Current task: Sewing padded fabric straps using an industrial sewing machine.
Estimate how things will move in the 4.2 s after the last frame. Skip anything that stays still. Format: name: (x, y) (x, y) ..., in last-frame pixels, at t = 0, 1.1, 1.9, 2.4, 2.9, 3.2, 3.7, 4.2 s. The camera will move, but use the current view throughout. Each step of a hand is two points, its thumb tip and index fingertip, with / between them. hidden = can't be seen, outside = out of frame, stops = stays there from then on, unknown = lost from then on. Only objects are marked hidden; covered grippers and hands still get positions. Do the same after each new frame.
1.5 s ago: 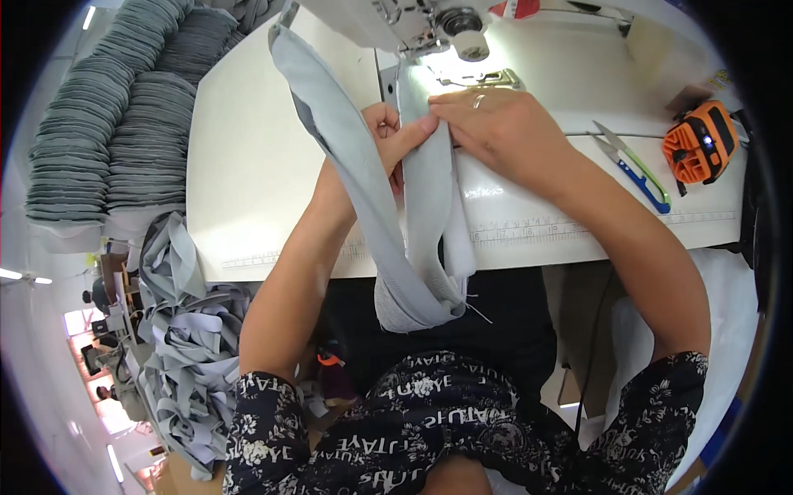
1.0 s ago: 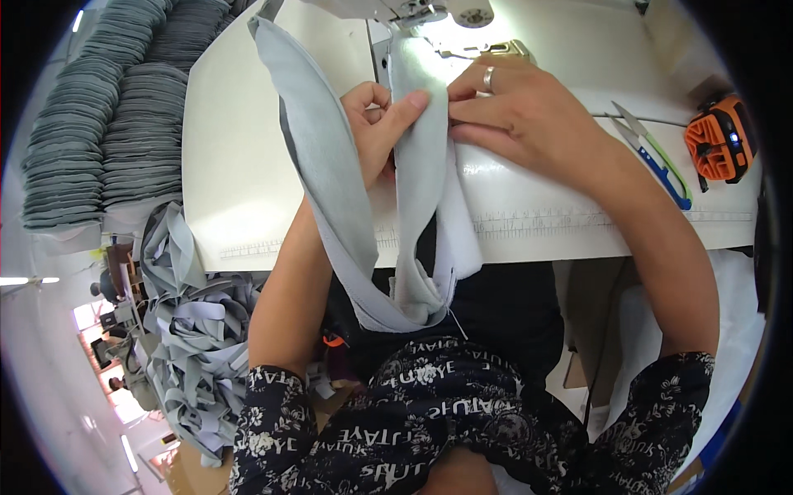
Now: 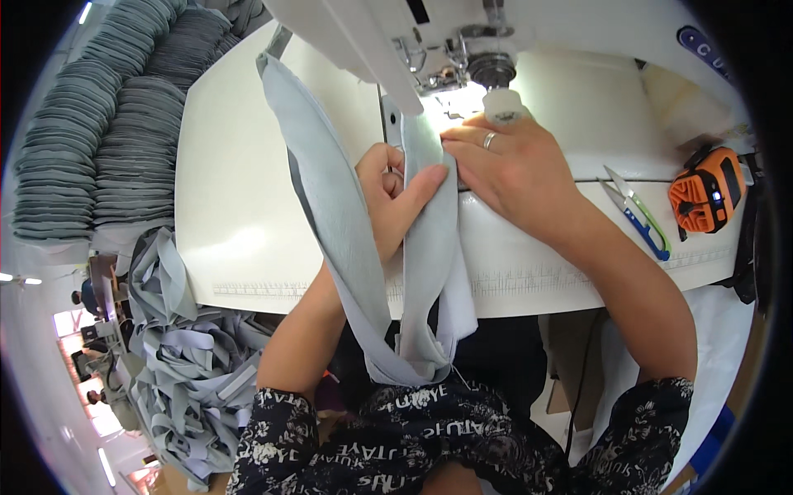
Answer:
gray padded fabric strap loop: (428, 241) (441, 250) (436, 214) (432, 200) (355, 306) (426, 294) (434, 252) (390, 287)
left hand: (443, 170)/(412, 177) (445, 184)/(416, 135) (447, 148)/(421, 122) (438, 133)/(416, 103) (364, 369)/(322, 271) (410, 378)/(426, 346) (403, 294)/(398, 260) (434, 197)/(423, 180)
right hand: (467, 166)/(463, 153) (479, 179)/(464, 162) (474, 162)/(472, 155) (468, 159)/(466, 149) (481, 249)/(450, 230) (480, 277)/(463, 270) (467, 268)/(456, 250) (479, 262)/(469, 236)

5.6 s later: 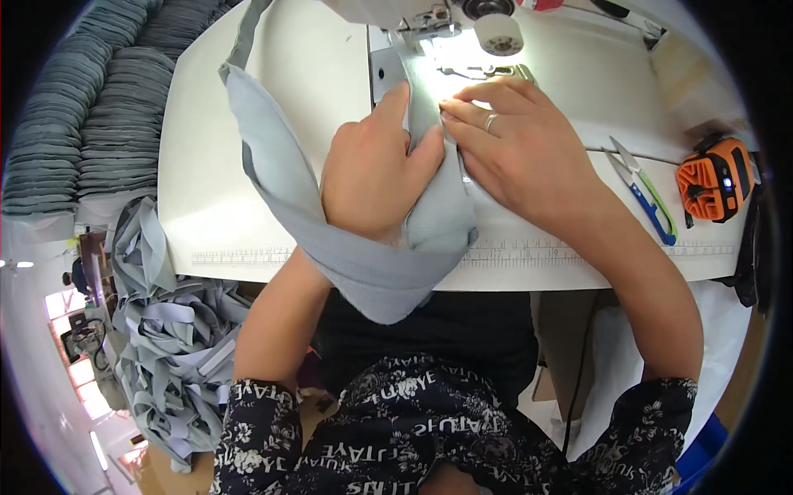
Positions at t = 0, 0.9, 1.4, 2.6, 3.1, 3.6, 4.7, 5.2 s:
gray padded fabric strap loop: (436, 220) (427, 183) (427, 207) (437, 236) (440, 235) (437, 189) (437, 181) (437, 182)
left hand: (438, 138)/(410, 88) (392, 372)/(404, 350) (439, 189)/(414, 140) (443, 186)/(404, 145) (447, 176)/(409, 133) (444, 137)/(406, 111) stops
right hand: (470, 150)/(460, 127) (462, 130)/(452, 104) (482, 196)/(458, 173) (472, 212)/(459, 179) (481, 210)/(471, 173) (473, 161)/(459, 135) (467, 142)/(462, 127) (468, 143)/(461, 126)

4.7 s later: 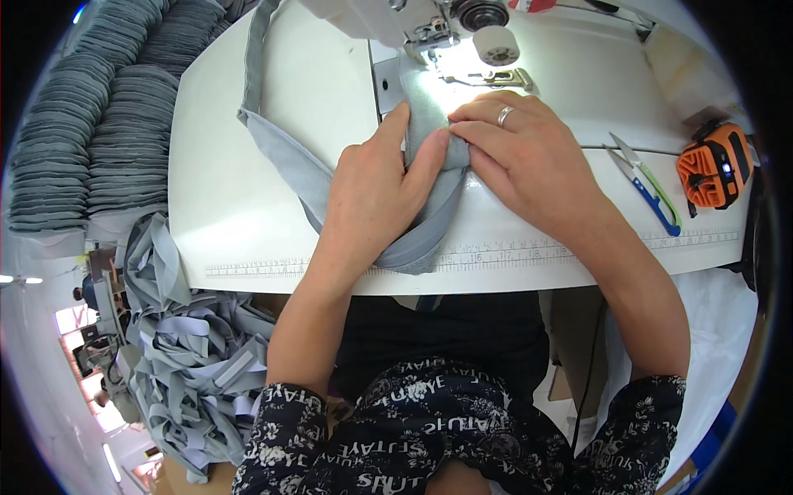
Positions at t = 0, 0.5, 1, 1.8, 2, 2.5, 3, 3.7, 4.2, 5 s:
gray padded fabric strap loop: (444, 186) (444, 187) (443, 191) (440, 189) (435, 152) (428, 154) (432, 158) (418, 158) (408, 142) (364, 154)
left hand: (445, 139)/(413, 121) (445, 139)/(414, 116) (443, 141)/(406, 112) (444, 148)/(409, 109) (447, 163)/(413, 107) (445, 176)/(402, 117) (443, 181)/(407, 119) (431, 106)/(397, 82) (420, 80)/(393, 75) (374, 84)/(356, 84)
right hand: (471, 147)/(466, 132) (472, 147)/(465, 131) (475, 162)/(461, 139) (477, 159)/(457, 138) (474, 150)/(450, 122) (482, 170)/(460, 149) (486, 190)/(468, 158) (484, 138)/(468, 118) (480, 140)/(461, 118) (482, 139)/(459, 121)

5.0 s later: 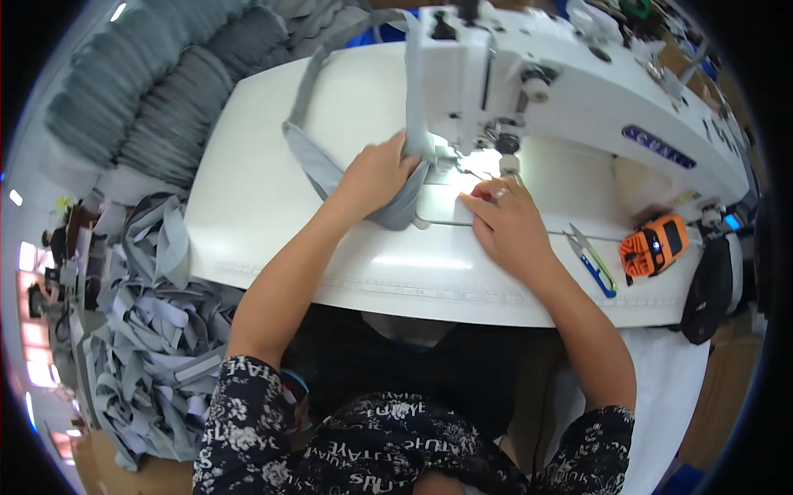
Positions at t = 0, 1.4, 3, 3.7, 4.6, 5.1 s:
gray padded fabric strap loop: (394, 208) (221, 218) (315, 129) (329, 98) (190, 94) (174, 132)
left hand: (419, 158)/(404, 153) (181, 346)/(133, 251) (239, 154)/(237, 175) (235, 147)/(235, 122) (78, 147)/(57, 123) (66, 124)/(62, 89)
right hand: (483, 218)/(471, 202) (406, 256)/(380, 186) (486, 252)/(476, 227) (466, 259)/(458, 236) (396, 128)/(356, 64) (371, 212)/(345, 145)

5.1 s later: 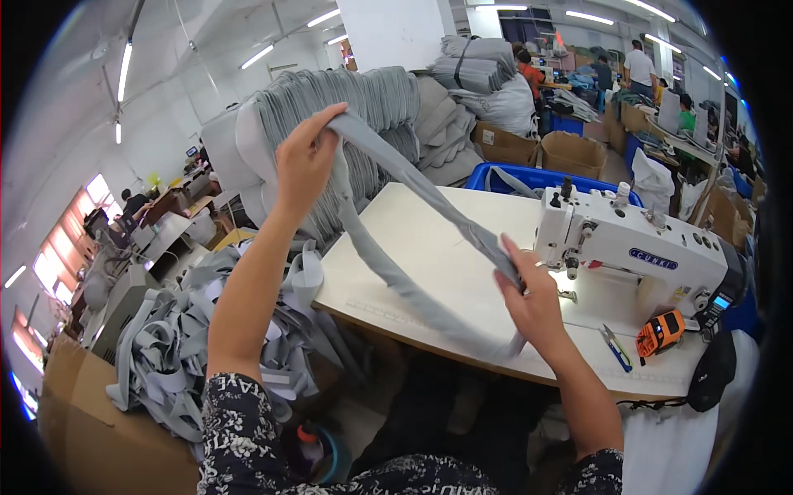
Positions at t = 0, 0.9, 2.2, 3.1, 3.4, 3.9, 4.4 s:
gray padded fabric strap loop: (428, 196) (493, 355) (496, 339) (506, 336) (507, 346) (509, 345) (516, 330)
left hand: (334, 132)/(345, 108) (517, 315)/(522, 306) (508, 247)/(513, 235) (509, 251)/(500, 246) (524, 270)/(518, 264) (528, 271)/(531, 260) (518, 272)/(525, 261)
right hand: (502, 279)/(502, 241) (475, 411)/(471, 408) (522, 308)/(521, 295) (516, 308)/(514, 310) (526, 326)/(524, 311) (534, 320)/(532, 311) (543, 316)/(540, 309)

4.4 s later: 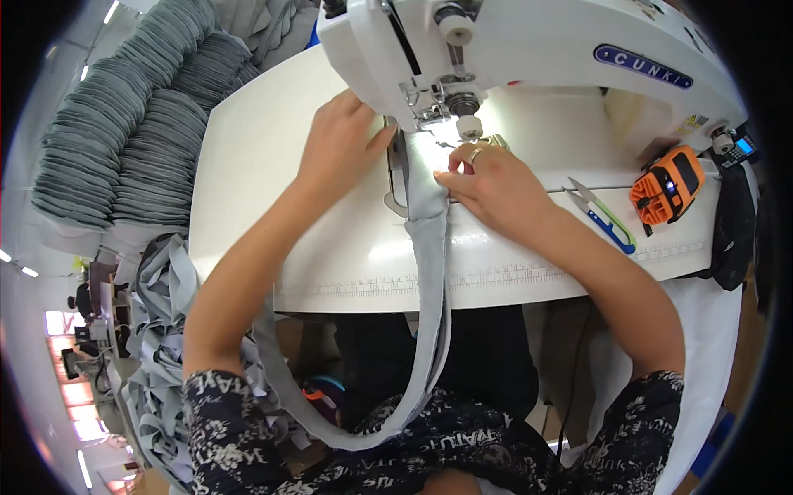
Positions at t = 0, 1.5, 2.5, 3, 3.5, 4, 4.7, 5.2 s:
gray padded fabric strap loop: (428, 225) (435, 239) (435, 220) (437, 221) (435, 221) (432, 220) (441, 196) (442, 186)
left hand: (393, 136)/(396, 116) (430, 200)/(436, 183) (426, 180)/(429, 165) (431, 181)/(433, 167) (426, 178)/(429, 165) (424, 173)/(427, 160) (426, 146)/(424, 144) (427, 142)/(426, 133)
right hand: (461, 189)/(452, 178) (465, 205)/(451, 189) (466, 174)/(456, 161) (466, 182)/(453, 171) (463, 187)/(452, 174) (458, 185)/(451, 174) (471, 180)/(457, 164) (472, 176)/(456, 154)

